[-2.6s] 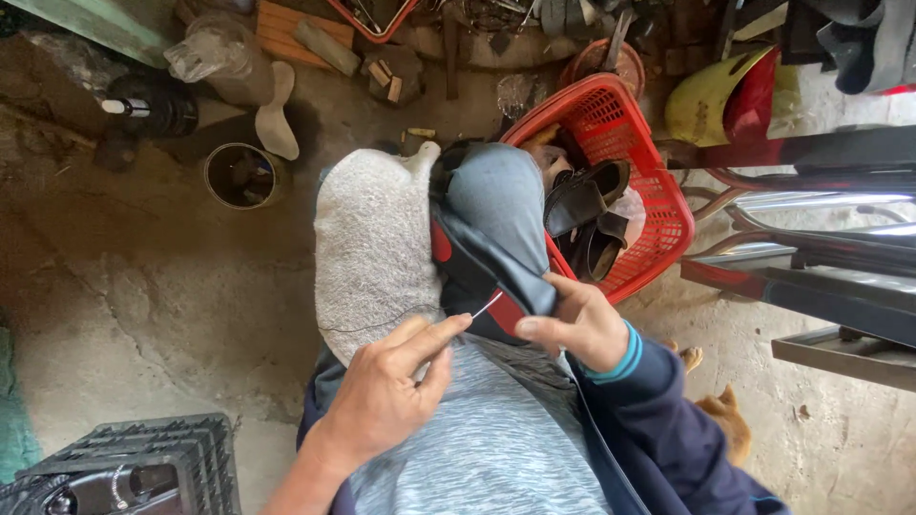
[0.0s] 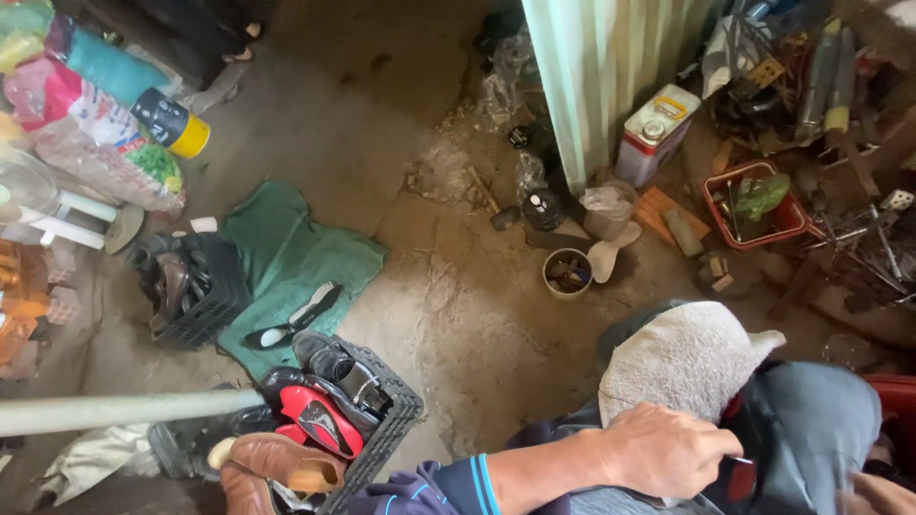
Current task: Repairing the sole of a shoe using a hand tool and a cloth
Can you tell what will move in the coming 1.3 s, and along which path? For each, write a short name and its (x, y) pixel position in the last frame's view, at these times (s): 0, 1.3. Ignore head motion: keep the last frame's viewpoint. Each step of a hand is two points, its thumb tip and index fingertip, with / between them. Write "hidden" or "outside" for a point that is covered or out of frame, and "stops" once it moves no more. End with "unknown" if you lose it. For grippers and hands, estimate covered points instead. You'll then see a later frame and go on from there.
left hand: (716, 456)/(736, 450) (718, 431)/(716, 432)
right hand: (817, 481)/(832, 460) (814, 487)/(811, 464)

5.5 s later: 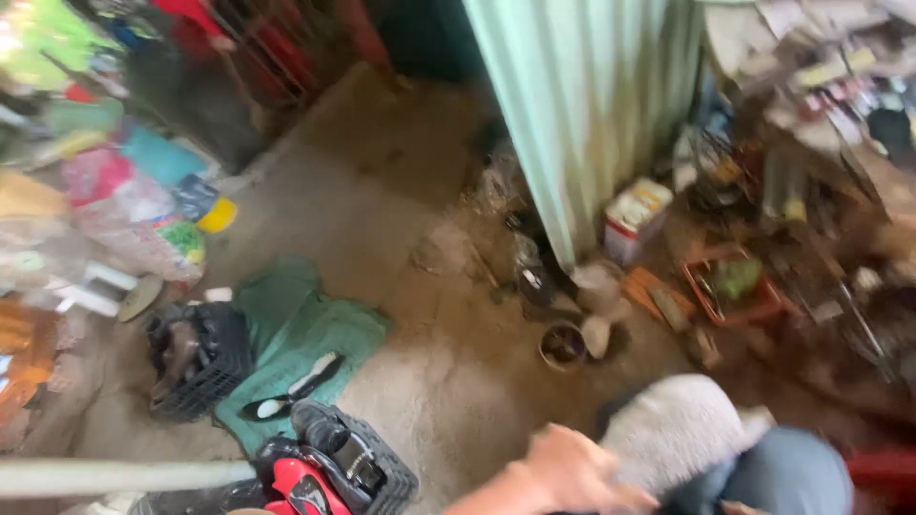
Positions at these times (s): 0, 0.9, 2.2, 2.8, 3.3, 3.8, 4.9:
stitching awl: hidden (728, 514) hidden outside hidden hidden outside
black thread: hidden outside hidden (624, 469) hidden hidden outside
left hand: (643, 489)/(600, 479) (726, 489)/outside outside outside (681, 509)/(684, 508) (441, 334)/(434, 349) outside

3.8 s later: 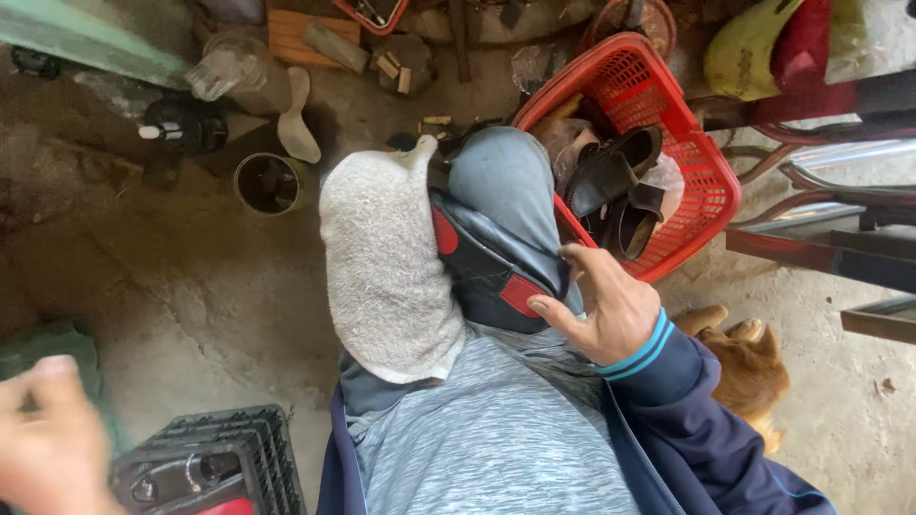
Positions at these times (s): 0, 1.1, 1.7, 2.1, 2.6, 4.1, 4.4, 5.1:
black shoe with red sole pads: (498, 266) (526, 283) (500, 269) stops
stitching awl: hidden (511, 307) (454, 341) (460, 336) (467, 328) (384, 266) (375, 253) (351, 220)
black thread: hidden (545, 300) (507, 301) (555, 293) (562, 297) hidden hidden hidden
white wax stick: hidden hidden hidden hidden hidden outside outside (430, 165)
left hand: (54, 361)/(72, 382) (497, 311)/(516, 303) (486, 319)/(505, 310) (494, 314)/(513, 302) (506, 312)/(527, 298) (402, 279)/(388, 250) unknown
right hand: (535, 303)/(566, 250) (613, 223)/(608, 243) (588, 214)/(606, 247) (621, 206)/(640, 234) (626, 225)/(637, 248) outside outside (437, 191)/(447, 188)

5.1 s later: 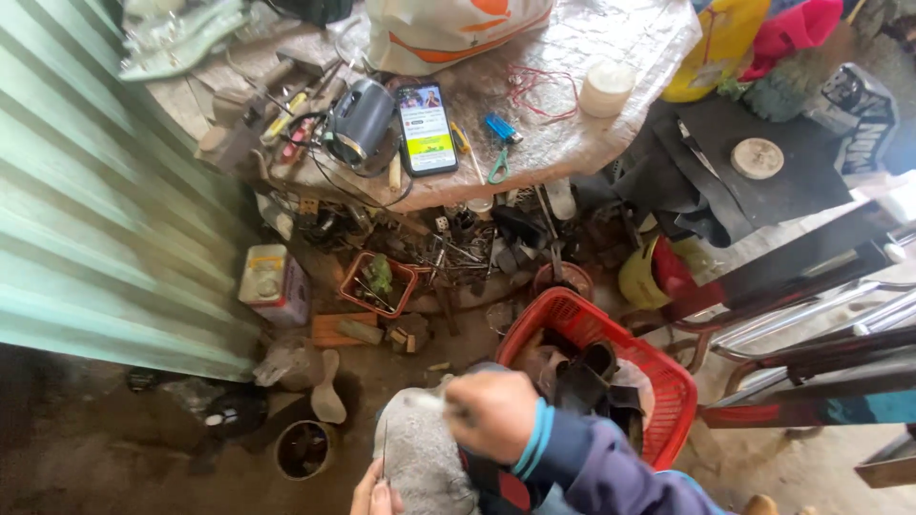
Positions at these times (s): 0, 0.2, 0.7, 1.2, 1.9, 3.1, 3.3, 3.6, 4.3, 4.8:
stitching awl: (384, 458) (393, 460) (412, 486) (404, 477) hidden (472, 494) (496, 494) (508, 490) (491, 510) (513, 510)
white wax stick: (442, 389) (408, 445) (405, 448) (401, 452) (475, 309) hidden hidden hidden hidden hidden
left hand: (383, 487)/(386, 460) (402, 479)/(402, 451) (407, 500)/(410, 477) (404, 491)/(407, 469) unknown
right hand: (449, 409)/(455, 406) (428, 452)/(437, 446) (427, 468)/(434, 463) (422, 474)/(431, 467) (500, 328)/(512, 333) (545, 492)/(550, 462) (560, 479)/(560, 462) (561, 481)/(562, 464) outside/(563, 497) outside/(549, 499)

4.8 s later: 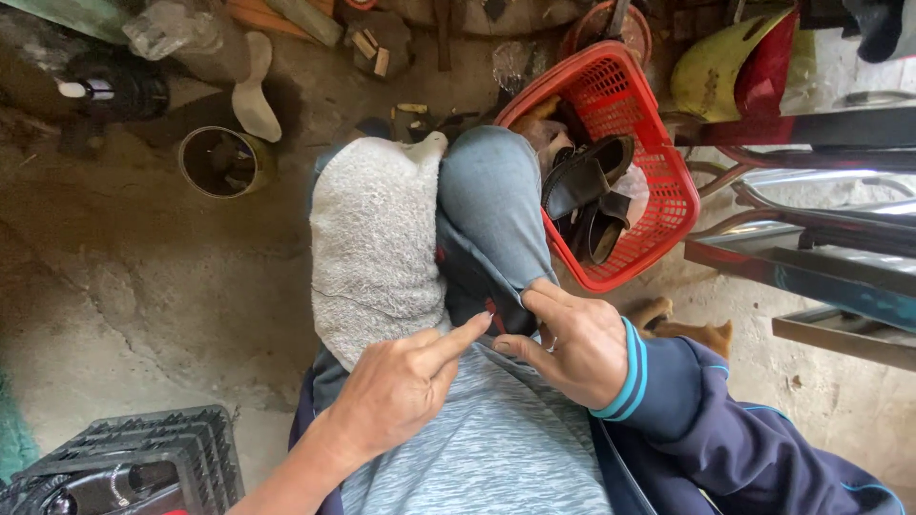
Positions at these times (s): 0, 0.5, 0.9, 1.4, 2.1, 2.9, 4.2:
black shoe with red sole pads: (484, 283) (491, 276) (489, 275) (494, 270) (443, 275) stops
stitching awl: (484, 323) (493, 311) (495, 309) (499, 305) (379, 326) (356, 314) (409, 289)
left hand: (457, 359)/(485, 316) (473, 346)/(502, 303) (477, 345)/(507, 298) (487, 334)/(510, 295) (365, 344)/(377, 327) (346, 324)/(355, 315) (405, 301)/(403, 298)
right hand: (497, 345)/(530, 323) (504, 335)/(534, 315) (502, 329)/(532, 311) (504, 326)/(533, 310) (477, 354)/(480, 330) (497, 326)/(482, 317) (461, 291)/(442, 272)

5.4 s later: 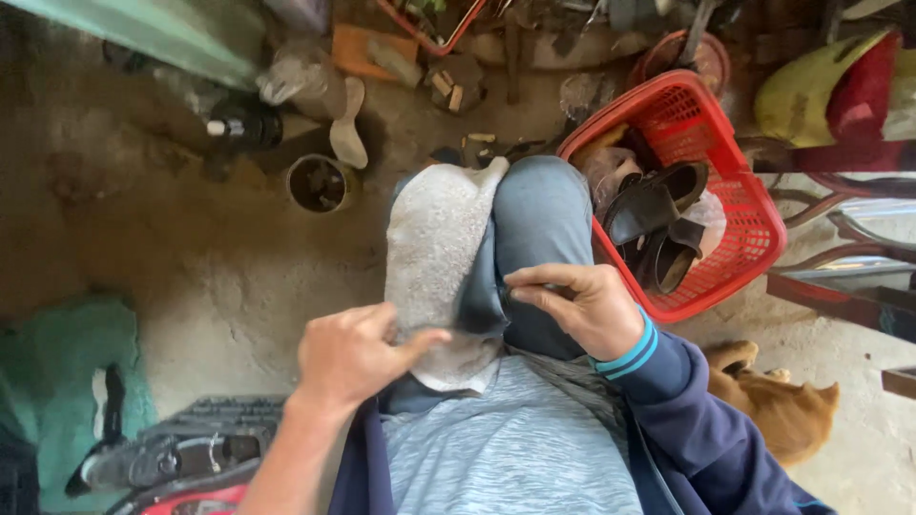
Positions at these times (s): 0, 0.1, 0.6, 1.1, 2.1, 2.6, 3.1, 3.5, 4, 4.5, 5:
black shoe with red sole pads: (481, 286) (491, 296) (491, 296) (491, 296) (504, 297) (502, 288) (521, 290) (533, 288) stops
stitching awl: (401, 339) (356, 336) (453, 320) (434, 338) (480, 325) (455, 344) (129, 473) (274, 412) (447, 339) (473, 355) (510, 368)
black thread: (444, 323) (423, 313) (473, 302) (470, 296) (481, 302) (487, 306) (441, 302) (436, 296) (484, 299) (415, 310) (421, 318)
left hand: (438, 340)/(373, 351) (388, 351)/(334, 367) (477, 335)/(427, 349) (469, 342)/(464, 325) (481, 338)/(454, 371) (481, 335)/(479, 338) (70, 456)/(93, 488) (296, 337)/(289, 327) (461, 312)/(463, 307) (484, 346)/(508, 327) (502, 341)/(535, 309)
right hand: (509, 297)/(506, 283) (516, 302)/(513, 286) (655, 289)/(635, 278) (547, 347)/(569, 290) (509, 337)/(529, 281) (506, 336)/(530, 274) (577, 325)/(580, 296) (578, 321)/(587, 296) (605, 301)/(613, 333) (774, 270)/(750, 292) (716, 232)/(715, 267)

